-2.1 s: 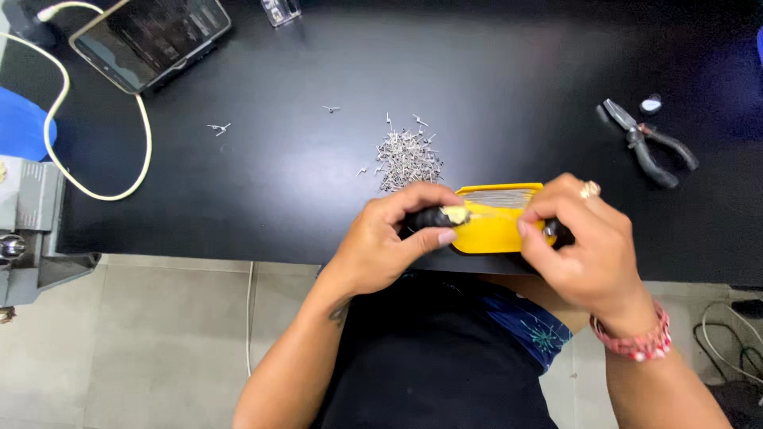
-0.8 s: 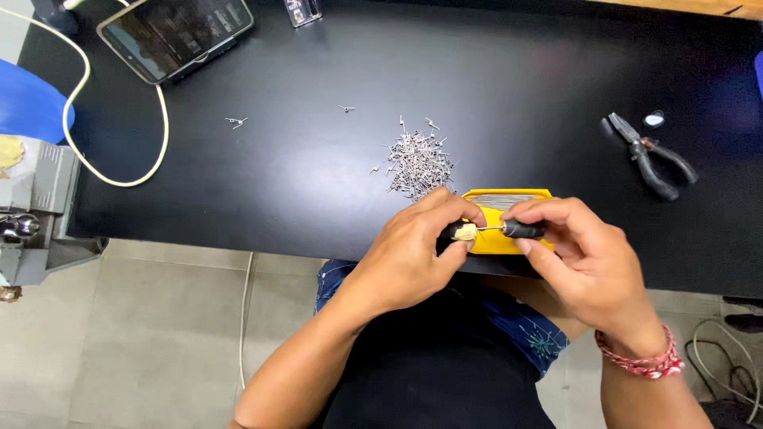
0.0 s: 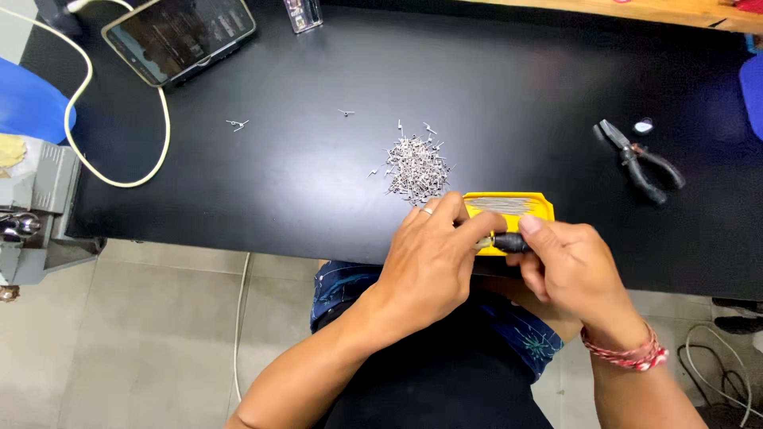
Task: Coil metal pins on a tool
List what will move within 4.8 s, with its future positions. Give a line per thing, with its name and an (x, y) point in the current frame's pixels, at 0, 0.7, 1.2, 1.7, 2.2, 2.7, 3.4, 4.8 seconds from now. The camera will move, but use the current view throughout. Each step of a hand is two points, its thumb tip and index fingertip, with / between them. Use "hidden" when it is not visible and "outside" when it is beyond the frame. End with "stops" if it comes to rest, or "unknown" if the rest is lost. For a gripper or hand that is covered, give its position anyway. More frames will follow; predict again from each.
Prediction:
black mandrel tool with yellow tape: (479, 243) (477, 234) (477, 227) (426, 194) (402, 218) (386, 212) (461, 240) (461, 249)
black coiling tool with metal tip: (511, 242) (512, 234) (516, 226) (598, 218) (626, 223) (599, 236) (550, 259) (529, 249)
thin metal pin: (491, 245) (489, 230) (492, 225) hidden hidden hidden hidden hidden
thin metal pin: hidden hidden hidden hidden hidden hidden (505, 255) (485, 250)
left hand: (473, 239)/(499, 229) (467, 231)/(491, 220) (465, 234)/(486, 216) (450, 198)/(439, 187) (416, 226)/(413, 219) (399, 216)/(401, 209) (466, 255)/(487, 231) (466, 258)/(484, 243)
right hand: (527, 218)/(513, 267) (518, 243)/(519, 227) (510, 237)/(513, 221) (590, 224)/(601, 202) (612, 223)/(636, 215) (529, 217)/(523, 212) (521, 249)/(526, 256) (522, 256)/(513, 245)

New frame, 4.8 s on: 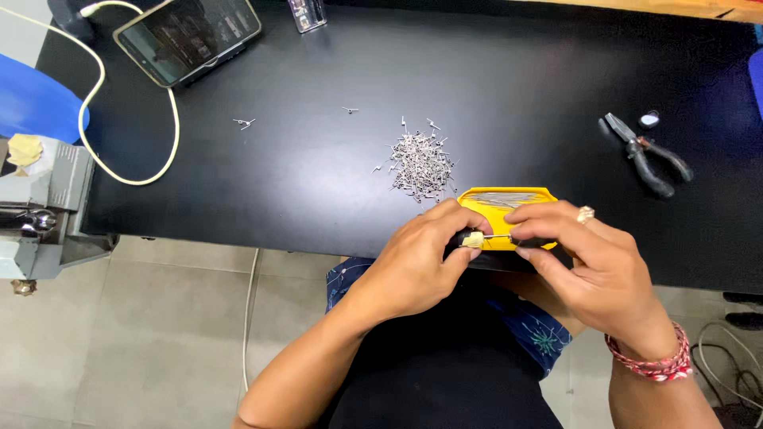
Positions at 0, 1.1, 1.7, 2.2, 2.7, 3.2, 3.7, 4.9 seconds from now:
black mandrel tool with yellow tape: (464, 241) (470, 249) (477, 245) (477, 235) (476, 230) (440, 190) (422, 191) (475, 238)
black coiling tool with metal tip: (532, 240) (513, 250) (508, 241) (510, 234) (512, 228) (607, 197) hidden (550, 265)
thin metal pin: (488, 242) (491, 270) (488, 255) (488, 234) (489, 227) hidden hidden hidden
left hand: (468, 250)/(486, 235) (476, 260)/(486, 244) (466, 245)/(491, 236) (466, 237)/(491, 226) (467, 231)/(492, 218) (465, 202)/(462, 182) (444, 203)/(442, 176) (494, 256)/(490, 233)
right hand: (525, 247)/(515, 236) (509, 260)/(518, 241) (517, 250)/(516, 227) (500, 252)/(519, 227) (510, 241)/(512, 218) (577, 203)/(590, 188) (522, 200)/(523, 205) (514, 251)/(512, 247)

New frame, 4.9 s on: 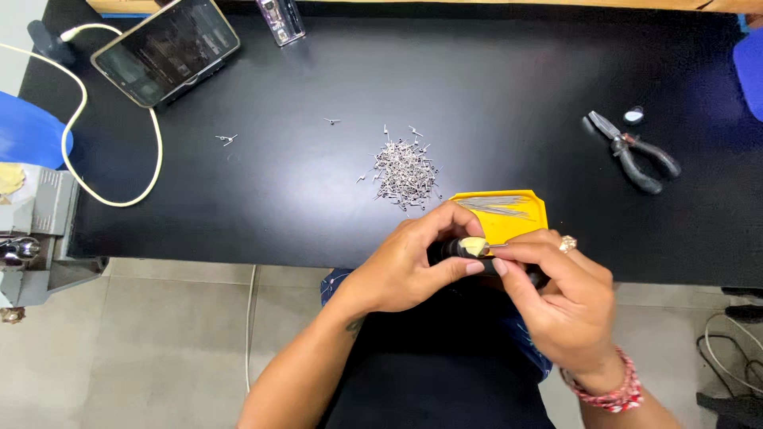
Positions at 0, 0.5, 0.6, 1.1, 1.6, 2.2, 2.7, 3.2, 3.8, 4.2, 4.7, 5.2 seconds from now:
black mandrel tool with yellow tape: (459, 248) (447, 242) (449, 242) (458, 248) (466, 247) (468, 238) (474, 239) (465, 232) (375, 187) (428, 223) (458, 247) (443, 240)
black coiling tool with metal tip: (534, 273) (526, 241) (529, 239) (512, 245) (507, 245) (505, 237) (504, 238) (518, 229) (533, 229) (543, 230) (531, 279) (504, 272)
thin metal pin: (492, 249) (469, 245) (472, 246) (482, 256) (486, 268) (483, 240) (486, 242) (493, 230) hidden hidden hidden hidden
thin metal pin: hidden hidden hidden hidden hidden hidden hidden hidden hidden (491, 215) (489, 260) (470, 241)
left hand: (478, 265)/(474, 242) (456, 251)/(471, 235) (456, 249)/(472, 236) (466, 258)/(480, 246) (462, 258)/(471, 237) (458, 251)/(471, 226) (464, 235)/(499, 216) (470, 245)/(475, 217) (392, 197)/(359, 201) (445, 238)/(450, 211) (456, 255)/(480, 235) (453, 248)/(472, 233)
right hand: (499, 259)/(496, 256) (519, 253)/(520, 232) (521, 256)/(522, 228) (513, 256)/(502, 250) (510, 261)/(509, 235) (507, 242)/(511, 242) (520, 222)/(523, 264) (514, 238)/(511, 212) (504, 215)/(505, 211) (514, 219)/(519, 226) (504, 257)/(499, 264) (480, 260)/(472, 246)

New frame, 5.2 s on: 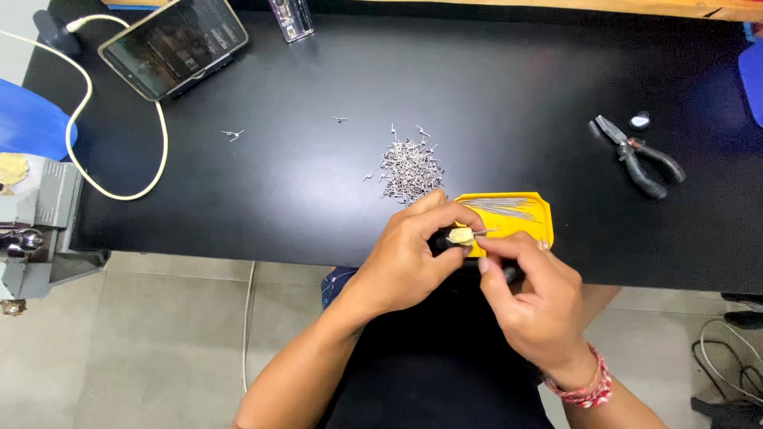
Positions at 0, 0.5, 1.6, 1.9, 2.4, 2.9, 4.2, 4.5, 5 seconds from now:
black mandrel tool with yellow tape: (451, 238) (459, 242) (479, 247) (471, 232) (475, 232) (417, 181) (459, 234) (453, 235) (462, 242)
black coiling tool with metal tip: (510, 272) (501, 239) (510, 245) (509, 230) (509, 232) (573, 211) (557, 258) (552, 261) (531, 275)
thin metal pin: (477, 241) (480, 247) (489, 256) (484, 232) (492, 231) hidden hidden hidden hidden
thin metal pin: hidden hidden hidden hidden hidden hidden (509, 244) (503, 255) (492, 257)
left hand: (460, 247)/(480, 232) (463, 250)/(480, 235) (468, 243)/(500, 233) (458, 241)/(473, 224) (463, 244)/(477, 219) (442, 191)/(416, 174) (461, 248)/(484, 235) (458, 249)/(480, 231) (463, 255)/(486, 236)
right hand: (487, 259)/(479, 245) (511, 246)/(501, 245) (522, 217)/(523, 284) (505, 242)/(512, 220) (514, 230)/(512, 240) (541, 206)/(536, 206) (530, 238)/(527, 244) (519, 242)/(523, 251) (500, 250)/(499, 261)

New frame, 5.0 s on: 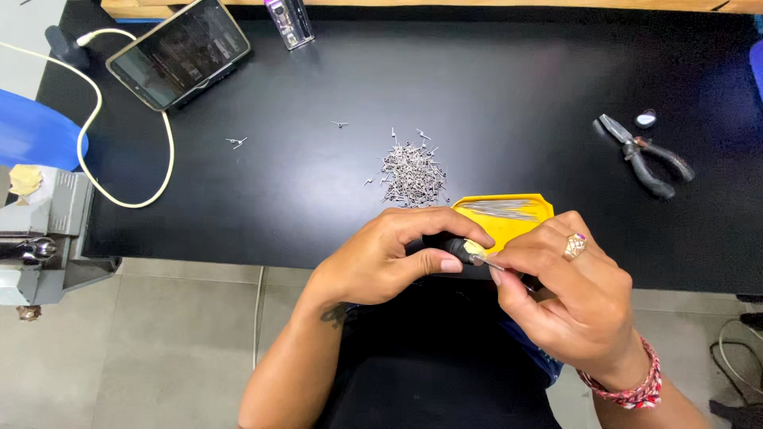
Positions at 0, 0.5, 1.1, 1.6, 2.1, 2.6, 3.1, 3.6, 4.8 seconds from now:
black mandrel tool with yellow tape: (459, 248) (445, 232) (463, 246) (478, 250) (479, 243) (479, 235) (451, 222) (393, 192) (463, 251)
black coiling tool with metal tip: (529, 281) (511, 245) (507, 245) (512, 248) (510, 242) (513, 232) (604, 201) hidden (529, 276)
thin metal pin: (490, 263) (476, 237) (483, 271) (486, 267) (489, 241) (490, 231) hidden hidden hidden
left hand: (460, 262)/(484, 242) (448, 242)/(470, 223) (468, 253)/(478, 239) (465, 247)/(496, 237) (461, 242)/(495, 232) (467, 234)/(500, 219) (476, 233)/(474, 210) (408, 198)/(392, 187) (480, 267)/(493, 242)
right hand: (498, 256)/(497, 267) (487, 249)/(490, 233) (506, 256)/(513, 236) (526, 220)/(518, 284) (536, 229)/(533, 278) (504, 248)/(521, 220) (589, 219)/(621, 197) (515, 213)/(518, 214) (501, 255)/(499, 256)

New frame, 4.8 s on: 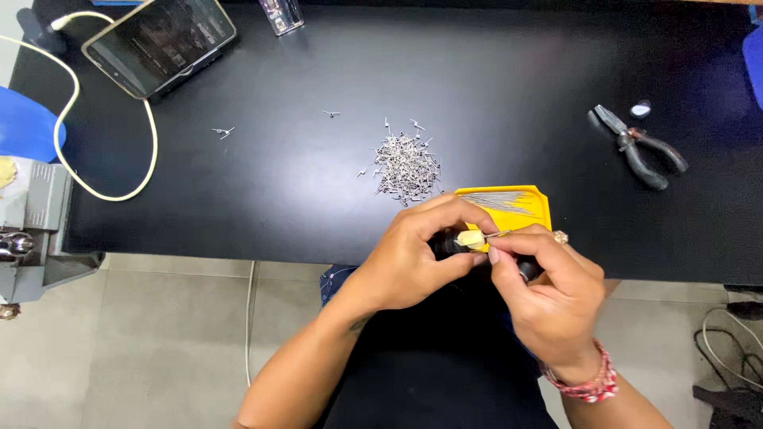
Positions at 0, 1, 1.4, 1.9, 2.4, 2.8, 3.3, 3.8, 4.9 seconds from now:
black mandrel tool with yellow tape: (459, 242) (460, 240) (465, 243) (474, 240) (479, 232) (479, 227) (454, 217) (389, 179) (455, 222)
black coiling tool with metal tip: (526, 267) (512, 237) (508, 242) (509, 236) (511, 230) (514, 224) (585, 203) hidden (541, 251)
thin metal pin: (488, 242) (484, 247) (487, 268) (486, 251) (488, 230) (491, 223) hidden hidden hidden
left hand: (476, 258)/(490, 233) (467, 251)/(483, 235) (464, 252)/(476, 234) (466, 238)/(491, 228) (472, 229)/(491, 221) (469, 225)/(501, 212) (479, 229)/(477, 206) (407, 183)/(395, 171) (486, 233)/(489, 220)
right hand: (498, 246)/(496, 247) (518, 242)/(505, 242) (505, 264)/(515, 231) (505, 253)/(505, 224) (498, 249)/(521, 219) (508, 243)/(521, 207) (576, 221)/(601, 200) (508, 203)/(511, 203) (506, 242)/(507, 246)

